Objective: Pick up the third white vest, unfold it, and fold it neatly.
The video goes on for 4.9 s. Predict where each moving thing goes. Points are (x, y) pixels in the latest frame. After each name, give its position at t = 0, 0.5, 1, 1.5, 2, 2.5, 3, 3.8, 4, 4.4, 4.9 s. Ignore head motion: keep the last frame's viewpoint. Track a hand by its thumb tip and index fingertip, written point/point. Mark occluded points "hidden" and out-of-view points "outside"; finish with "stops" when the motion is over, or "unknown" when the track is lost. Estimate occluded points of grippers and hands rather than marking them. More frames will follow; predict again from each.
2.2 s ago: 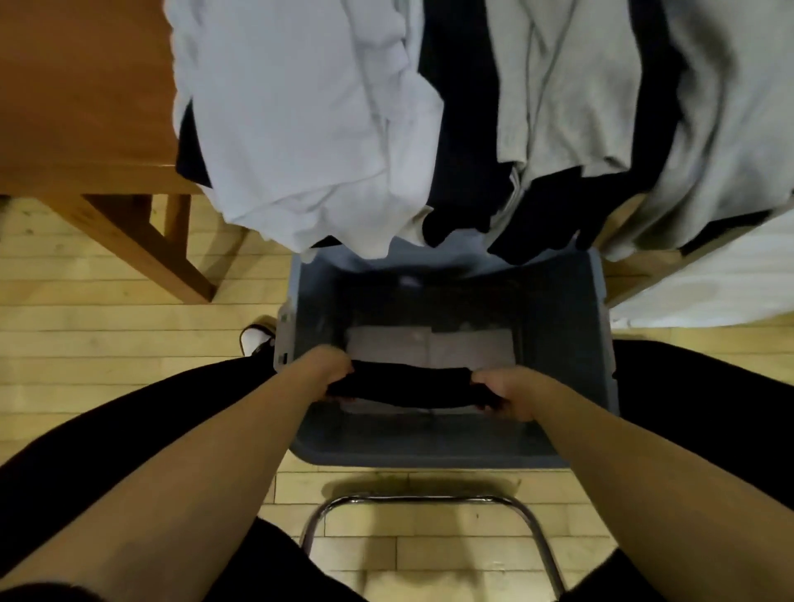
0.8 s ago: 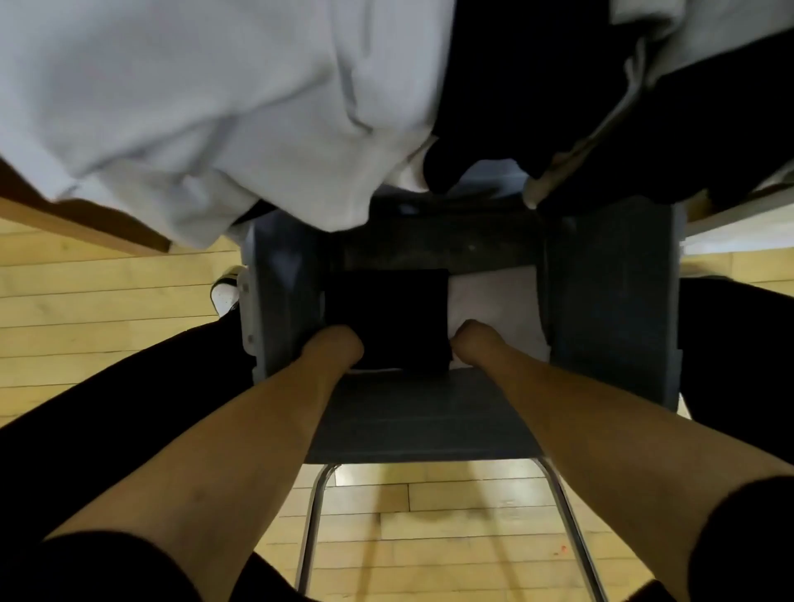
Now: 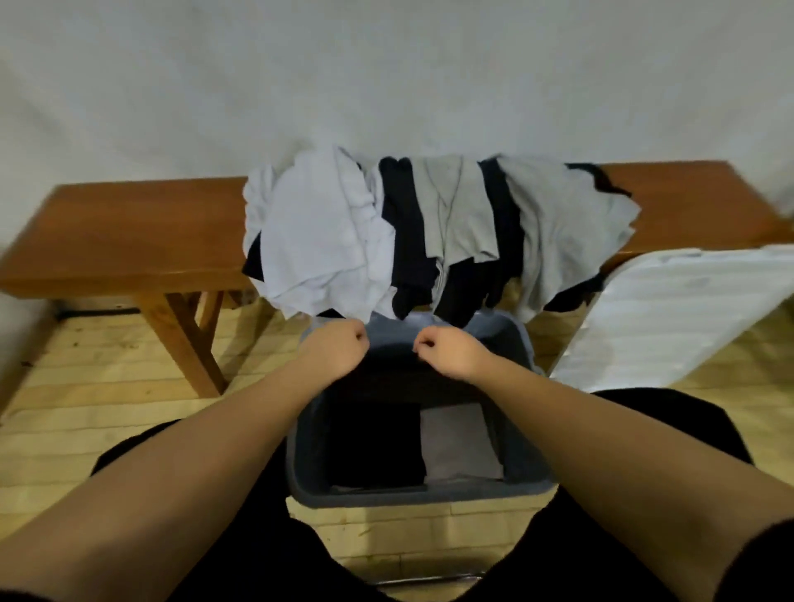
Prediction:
white vest: (325, 236) (327, 223) (325, 222) (323, 234) (304, 175) (264, 181) (278, 152) (418, 166) (447, 154) (397, 178) (376, 175)
left hand: (358, 335)/(359, 346) (344, 266)/(326, 237) (322, 250)/(328, 239) (302, 228)/(315, 231) outside outside outside outside outside outside outside/(283, 9)
right hand: (421, 345)/(419, 356) (391, 268)/(382, 244) (345, 263)/(346, 232) (337, 220)/(336, 234) outside outside/(279, 11) outside outside outside outside outside

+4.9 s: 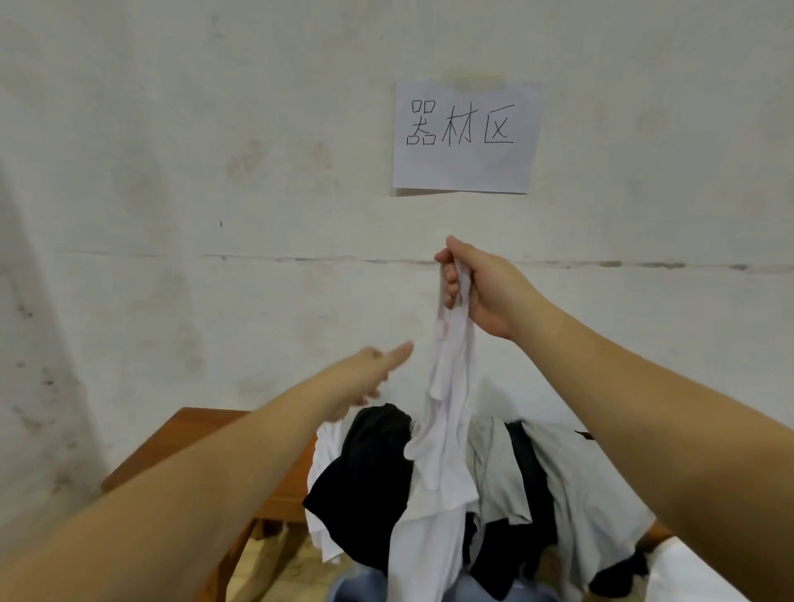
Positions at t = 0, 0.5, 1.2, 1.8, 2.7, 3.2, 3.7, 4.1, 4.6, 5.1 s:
white vest: (437, 459) (445, 448) (480, 471) (469, 498) (448, 509) (443, 504) (447, 513) (445, 514) (421, 484) (437, 499)
left hand: (410, 337)/(392, 361) (424, 421)/(412, 423) (357, 385)/(360, 387) (405, 411)/(426, 420) (366, 339)/(366, 324) (358, 314)/(361, 305) (362, 324)/(377, 322) (365, 322)/(368, 325) (376, 272)/(376, 277) (422, 305)/(425, 309)
right hand: (446, 242)/(437, 263) (493, 214)/(473, 254) (519, 252)/(507, 286) (535, 267)/(516, 295) (523, 312)/(514, 320) (519, 319)/(509, 323) (520, 318)/(504, 307) (511, 329)/(513, 330) (478, 291)/(485, 287) (448, 286)/(443, 290)

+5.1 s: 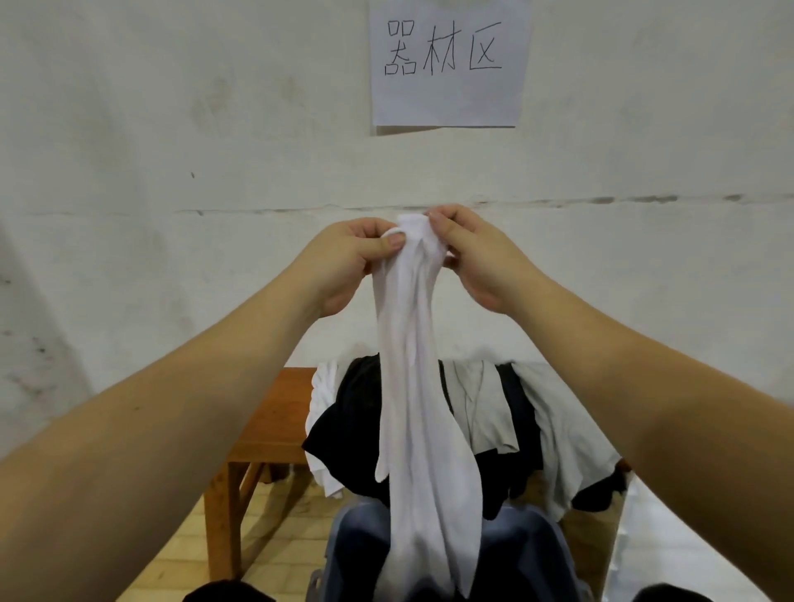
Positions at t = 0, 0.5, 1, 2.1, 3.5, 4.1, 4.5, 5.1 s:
white vest: (422, 428) (400, 426) (373, 442) (403, 413) (391, 421) (388, 416) (393, 413) (393, 377)
left hand: (401, 241)/(404, 244) (365, 239)/(368, 243) (320, 243)/(324, 250) (390, 424)/(389, 376) (255, 300)/(265, 319) (238, 340)/(255, 324) (255, 325)/(247, 337) (238, 263)/(242, 267)
right hand: (428, 220)/(423, 224) (437, 440)/(438, 440) (455, 412)/(458, 421) (428, 313)/(417, 310) (536, 318)/(529, 319) (536, 343)/(521, 331) (538, 323)/(537, 336) (550, 267)/(543, 275)

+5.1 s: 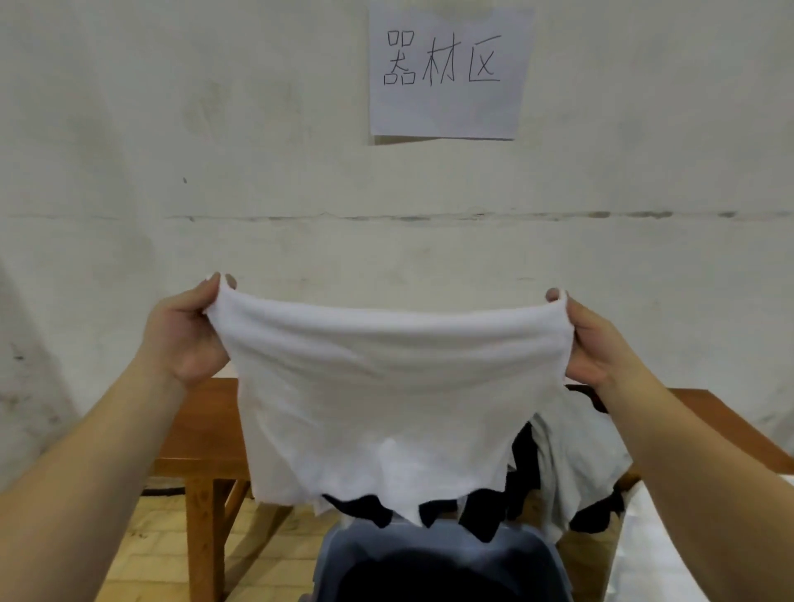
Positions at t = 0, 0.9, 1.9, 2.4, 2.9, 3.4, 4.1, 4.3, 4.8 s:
white vest: (391, 397) (404, 390) (404, 404) (381, 406) (383, 410) (380, 367) (380, 428) (379, 435) (380, 442)
left hand: (229, 276)/(234, 279) (417, 245)/(437, 269) (321, 308)/(327, 305) (314, 293)/(321, 290) (316, 310)/(319, 308) (331, 291)/(330, 289) (330, 443)/(333, 440) (330, 471)/(331, 472) (340, 456)/(329, 461)
right hand: (553, 284)/(546, 292) (395, 264)/(411, 265) (470, 288)/(484, 286) (463, 327)/(472, 330) (461, 313)/(450, 315) (438, 288)/(432, 291) (448, 442)/(435, 434) (445, 479)/(432, 472) (428, 467)/(438, 469)

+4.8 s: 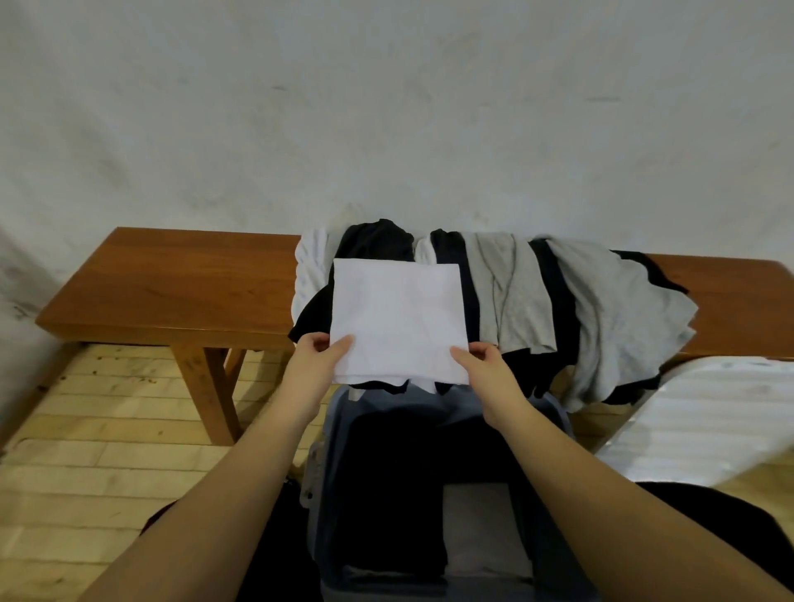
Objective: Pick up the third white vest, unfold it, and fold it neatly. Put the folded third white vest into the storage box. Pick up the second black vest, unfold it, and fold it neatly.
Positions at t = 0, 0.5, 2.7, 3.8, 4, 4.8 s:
white vest: (399, 321) (407, 341) (396, 506) stops
black vest: (373, 242) (373, 242) (373, 242) (373, 242) (373, 242) (366, 312)
left hand: (348, 334)/(334, 337) (350, 345)/(343, 356) (367, 514)/(358, 519) (364, 332)/(354, 306) (371, 304)/(353, 280) (328, 262)/(333, 287)
right hand: (453, 346)/(462, 347) (460, 364)/(449, 357) (446, 531)/(451, 537) (384, 344)/(394, 311) (380, 330)/(394, 309) (422, 291)/(416, 294)

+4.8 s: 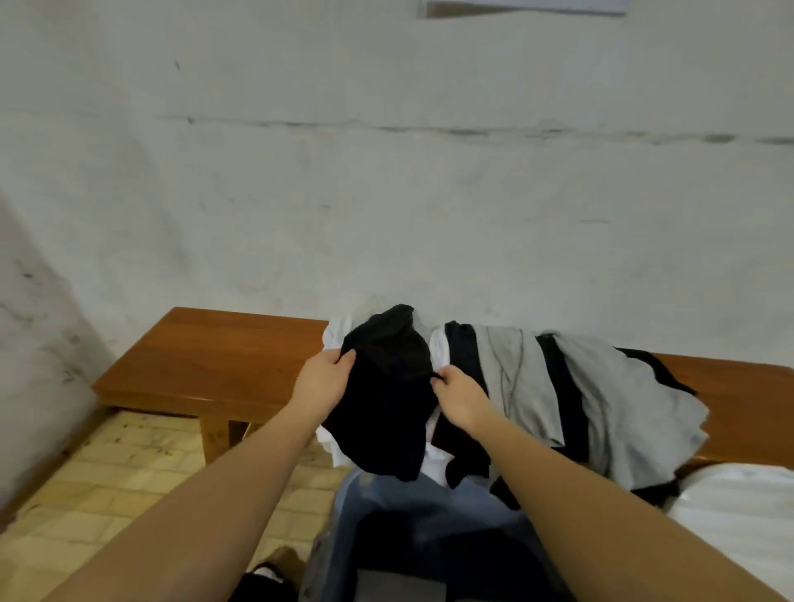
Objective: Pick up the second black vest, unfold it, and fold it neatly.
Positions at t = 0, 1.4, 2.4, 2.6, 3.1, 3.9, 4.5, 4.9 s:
black vest: (382, 395) (481, 390) (474, 316) (452, 301) (413, 301) (486, 441) (531, 420) (525, 450)
left hand: (352, 348)/(355, 370) (442, 209)/(416, 216) (489, 109)/(496, 122) (454, 86)/(463, 92) (414, 89)/(420, 93) (423, 296)/(410, 317) (457, 354)/(455, 378) (467, 219)/(462, 248)
right hand: (434, 379)/(429, 381) (573, 180)/(545, 170) (439, 519)/(447, 459) (434, 498)/(436, 500) (395, 493)/(396, 466) (512, 333)/(501, 323) (563, 254)/(549, 252) (592, 324)/(593, 328)

